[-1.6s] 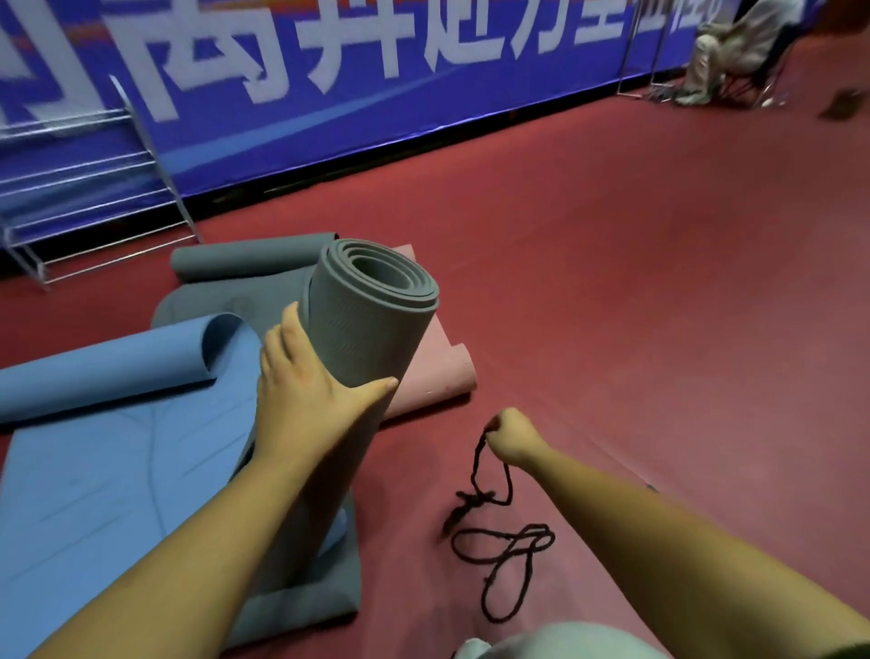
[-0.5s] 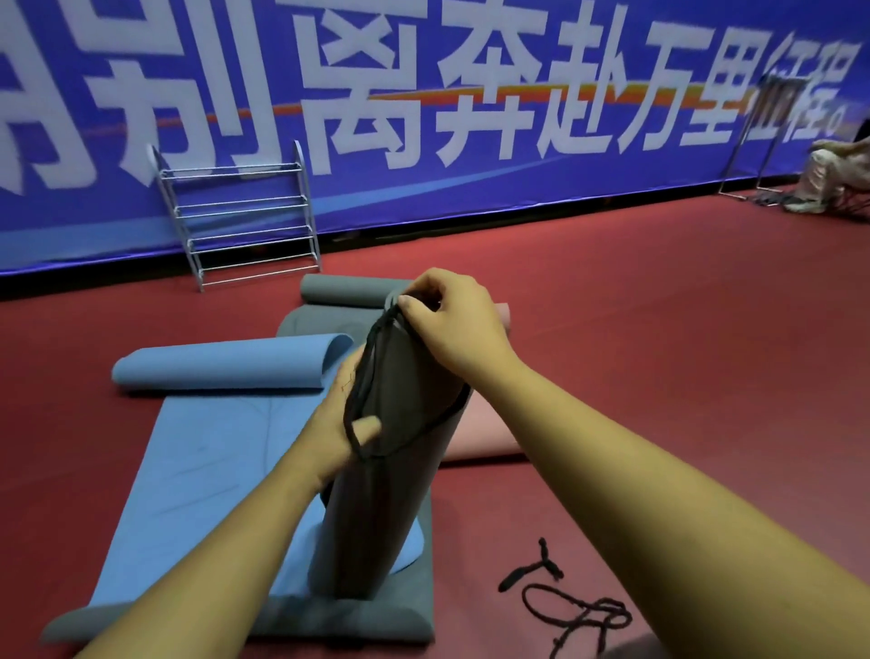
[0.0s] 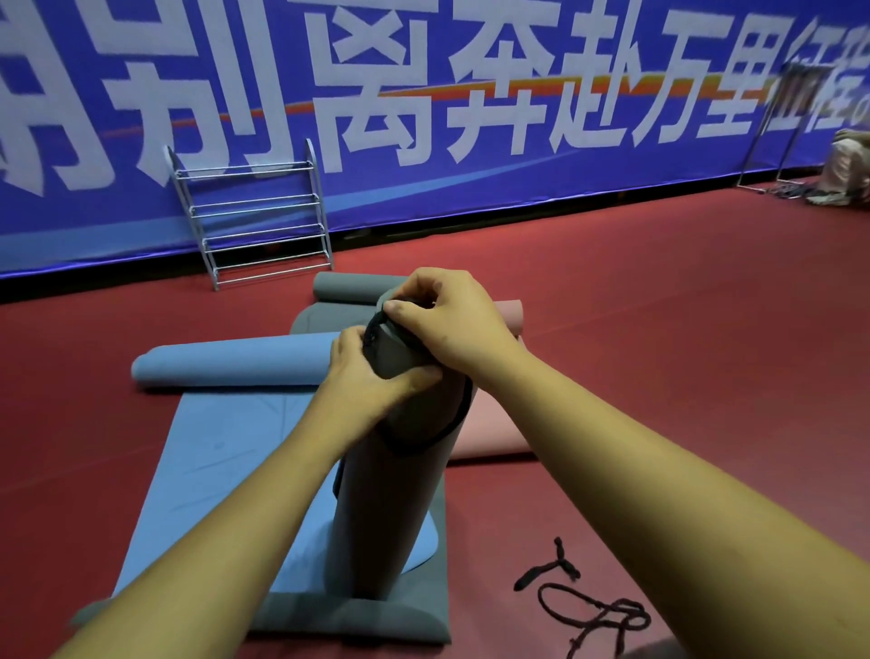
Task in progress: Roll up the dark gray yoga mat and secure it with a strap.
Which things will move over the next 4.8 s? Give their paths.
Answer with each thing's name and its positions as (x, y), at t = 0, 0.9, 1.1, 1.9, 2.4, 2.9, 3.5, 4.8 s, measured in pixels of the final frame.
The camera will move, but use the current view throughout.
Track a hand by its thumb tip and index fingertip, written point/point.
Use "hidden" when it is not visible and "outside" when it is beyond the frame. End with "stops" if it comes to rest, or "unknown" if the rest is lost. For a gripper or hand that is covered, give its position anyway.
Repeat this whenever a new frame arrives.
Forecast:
rolled dark gray yoga mat: (398, 465) (414, 464) (411, 459) (320, 447) (315, 444) (328, 438) (328, 436) (238, 164)
black loop strap: (401, 442) (497, 365) (485, 351) (319, 398) (312, 401) (324, 423) (337, 480) (228, 176)
left hand: (437, 379)/(385, 338) (474, 408)/(391, 292) (459, 408)/(411, 319) (248, 351)/(237, 351) (221, 362)/(222, 383) (255, 410)/(244, 427) (275, 474)/(276, 479) (195, 167)/(217, 176)
right hand: (391, 301)/(391, 309) (428, 303)/(425, 309) (437, 307)/(431, 312) (368, 343)/(374, 358) (367, 348)/(365, 353) (383, 384)/(378, 382) (389, 428)/(385, 428) (236, 146)/(268, 166)

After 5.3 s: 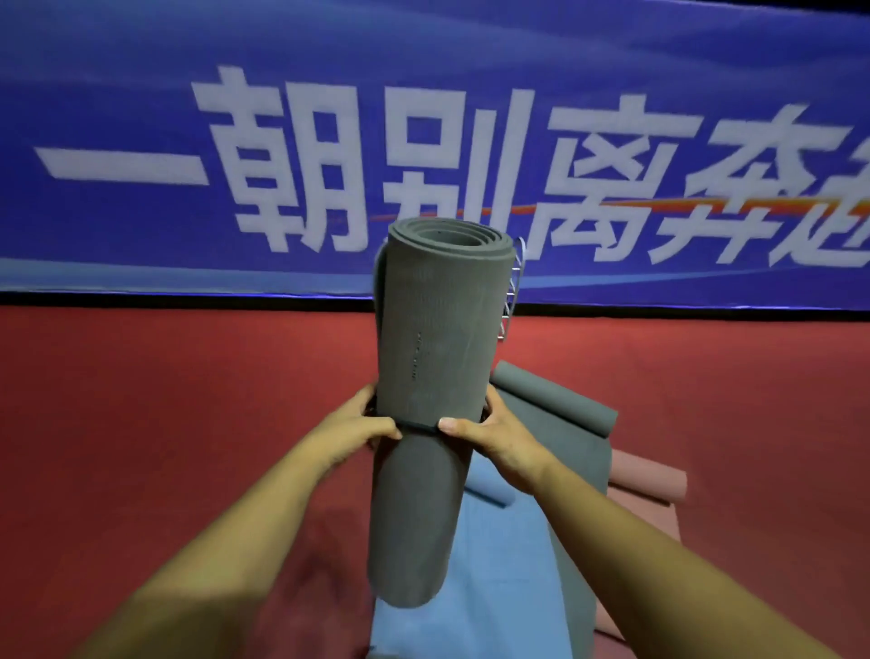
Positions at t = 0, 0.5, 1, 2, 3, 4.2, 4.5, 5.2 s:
rolled dark gray yoga mat: (430, 408) (268, 339) (213, 256) (385, 192) (449, 184) (438, 228) (441, 231) (429, 257)
black loop strap: (419, 427) (248, 348) (194, 256) (369, 189) (442, 183) (438, 229) (437, 235) (431, 261)
left hand: (396, 441)/(402, 385) (205, 319)/(220, 305) (162, 220)/(174, 219) (358, 165)/(365, 159) (436, 168)/(436, 161) (437, 209)/(430, 209) (433, 218)/(428, 210) (424, 244)/(418, 242)
right hand: (437, 431)/(454, 386) (244, 334)/(264, 308) (191, 236)/(204, 218) (365, 173)/(382, 163) (444, 164)/(454, 159) (446, 214)/(448, 206) (446, 219)/(447, 212) (439, 244)/(438, 241)

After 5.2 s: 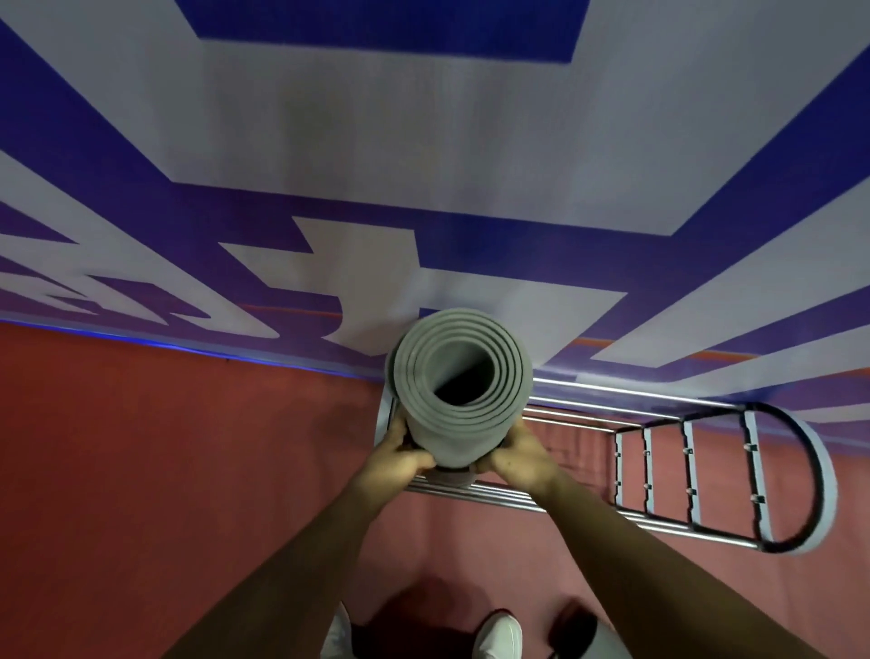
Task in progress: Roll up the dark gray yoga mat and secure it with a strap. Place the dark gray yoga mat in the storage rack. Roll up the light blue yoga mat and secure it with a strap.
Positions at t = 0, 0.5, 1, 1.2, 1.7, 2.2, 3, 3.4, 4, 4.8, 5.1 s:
black loop strap: (454, 469) (450, 459) (442, 455) (442, 455) (442, 455) (442, 455) (442, 455) (442, 455) hidden hidden hidden
left hand: (424, 472)/(415, 414) (407, 457)/(405, 443) (431, 366)/(444, 381) (383, 427)/(390, 459) outside unknown
right hand: (483, 470)/(486, 418) (486, 466)/(511, 413) (550, 413)/(594, 377) (559, 540)/(611, 509) outside unknown

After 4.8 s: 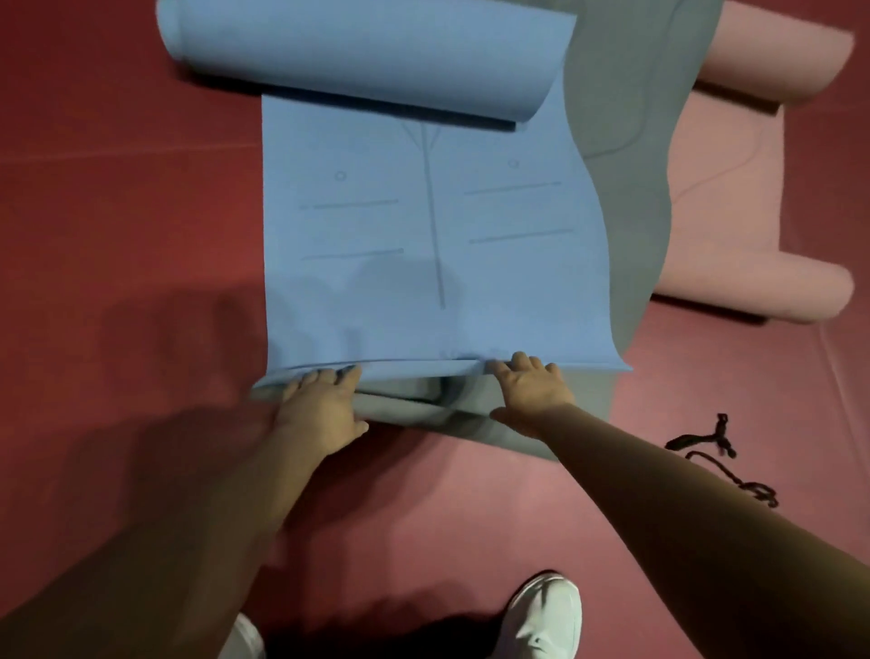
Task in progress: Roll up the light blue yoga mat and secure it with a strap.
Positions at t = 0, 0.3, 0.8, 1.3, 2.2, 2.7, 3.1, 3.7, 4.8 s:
light blue yoga mat: (428, 204) (432, 208) (428, 204) (423, 197) (440, 254) (433, 265) (435, 258) (435, 268) (430, 264)
left hand: (370, 422)/(358, 362) (366, 393)/(358, 368) (379, 398)/(369, 389) (375, 362)/(371, 363) (441, 493)/(411, 462) (412, 498)/(412, 457) (418, 502)/(421, 485) (408, 501)/(400, 472) (393, 506)/(384, 480)
right hand: (489, 407)/(492, 359) (509, 400)/(506, 365) (534, 371)/(522, 374) (512, 372)/(509, 381) (535, 461)/(562, 464) (504, 492)/(521, 453) (504, 476)/(520, 457) (493, 493)/(518, 481) (501, 498)/(515, 442)

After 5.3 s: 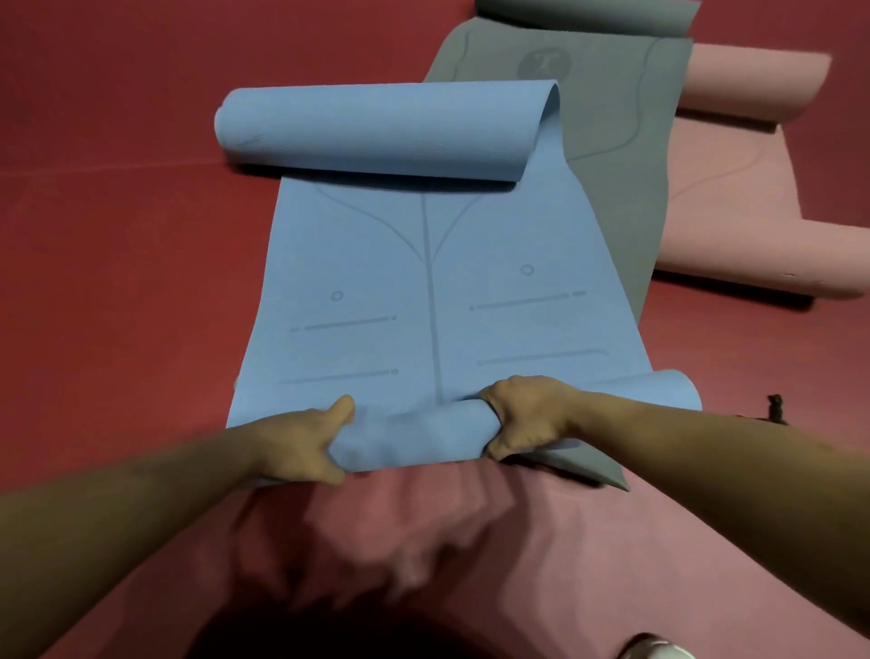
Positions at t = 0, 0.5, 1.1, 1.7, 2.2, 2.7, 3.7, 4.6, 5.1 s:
light blue yoga mat: (428, 272) (427, 279) (428, 290) (426, 276) (426, 260) (428, 261) (418, 291) (411, 295) (411, 303)
left hand: (342, 476)/(341, 432) (365, 474)/(372, 415) (362, 503)/(377, 448) (360, 465)/(378, 403) (354, 452)/(371, 405) (361, 440)/(377, 390) (353, 491)/(383, 442) (363, 478)/(400, 436) (354, 490)/(374, 406)
right hand: (488, 455)/(485, 423) (481, 465)/(491, 410) (529, 492)/(513, 441) (518, 461)/(503, 433) (505, 441)/(509, 371) (511, 432)/(515, 395) (512, 492)/(484, 428) (482, 487)/(473, 412) (466, 477)/(456, 447)

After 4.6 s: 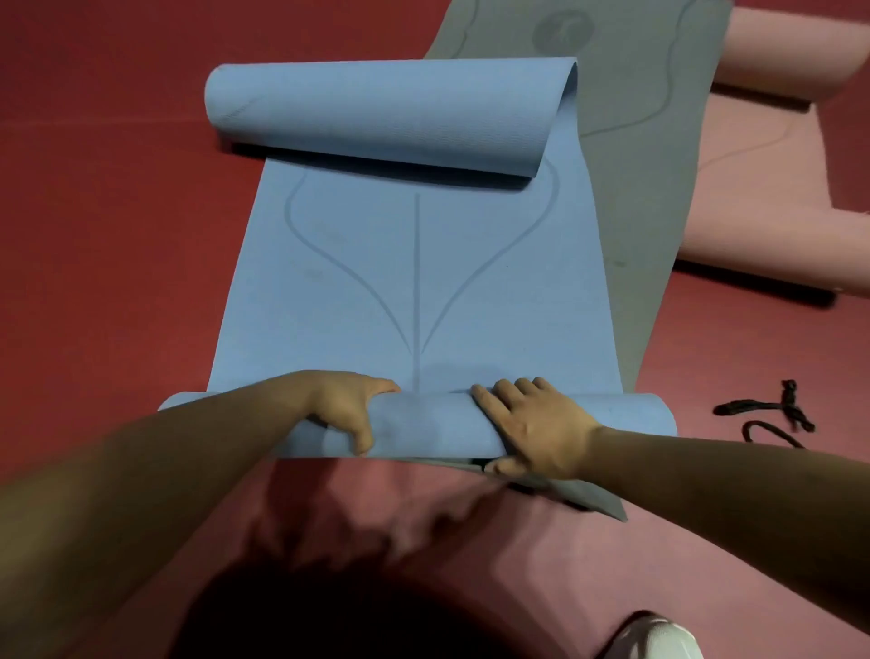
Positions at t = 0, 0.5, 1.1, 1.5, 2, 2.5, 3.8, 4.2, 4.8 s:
light blue yoga mat: (417, 265) (417, 273) (412, 309) (411, 307) (415, 326) (415, 326) (418, 323) (420, 363) (429, 268)
left hand: (364, 453)/(402, 411) (354, 464)/(376, 380) (363, 469)/(396, 415) (308, 459)/(349, 391) (313, 491)/(369, 412) (347, 476)/(378, 403) (357, 428)/(359, 374) (358, 456)/(364, 385) (360, 368)/(334, 371)
right hand: (485, 465)/(479, 389) (470, 455)/(461, 424) (475, 483)/(467, 425) (463, 455)/(448, 407) (472, 491)/(435, 419) (459, 493)/(445, 401) (479, 448)/(461, 385) (482, 472)/(449, 409) (449, 452)/(456, 371)

